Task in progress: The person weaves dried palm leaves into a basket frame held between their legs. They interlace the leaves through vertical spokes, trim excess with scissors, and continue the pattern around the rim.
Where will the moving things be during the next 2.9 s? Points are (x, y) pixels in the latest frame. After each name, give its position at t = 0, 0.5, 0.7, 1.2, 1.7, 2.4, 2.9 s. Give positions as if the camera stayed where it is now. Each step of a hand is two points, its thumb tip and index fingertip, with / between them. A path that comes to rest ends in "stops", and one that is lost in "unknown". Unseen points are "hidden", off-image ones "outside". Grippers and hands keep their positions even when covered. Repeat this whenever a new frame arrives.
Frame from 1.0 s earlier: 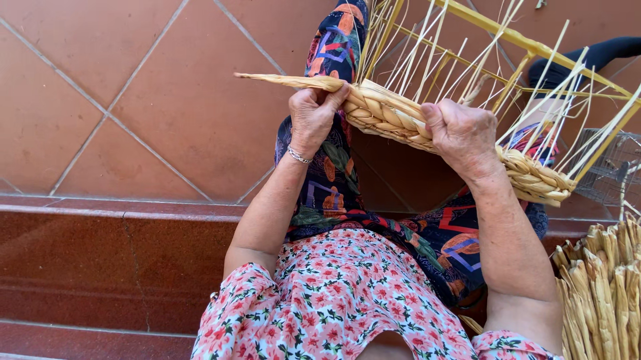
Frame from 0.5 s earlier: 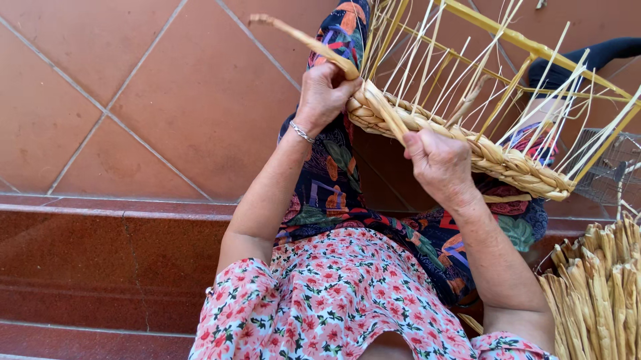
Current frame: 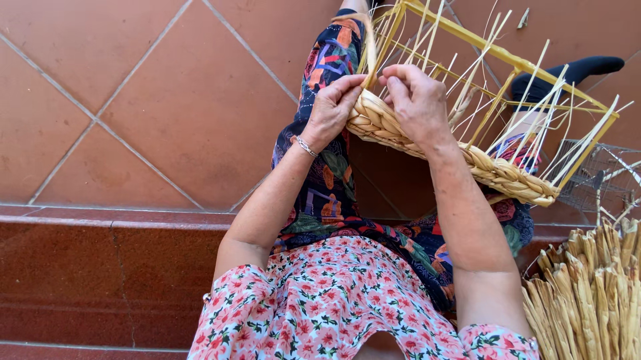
yellow basket frame with spokes and woven rim: (476, 105) (477, 113) (478, 114) (478, 117) (474, 114) (478, 111) (478, 119)
dried leaf strand with brown tip: (371, 50) (412, 87) (405, 127) (447, 145) (444, 135) (425, 137) hidden
pale dried leaf strand: (396, 140) (399, 141) (393, 157) (402, 167) (425, 144) (437, 108) (462, 143)
left hand: (365, 81)/(371, 69) (373, 83)/(372, 61) (367, 80)/(368, 58) (370, 82)/(371, 60) (375, 91)/(373, 89) (379, 102)/(377, 94) (360, 116)/(361, 110)
right hand: (390, 77)/(386, 67) (423, 92)/(409, 75) (420, 118)/(412, 117) (466, 148)/(457, 140) (440, 164)/(450, 152) (454, 111)/(462, 99) (383, 118)/(404, 122)

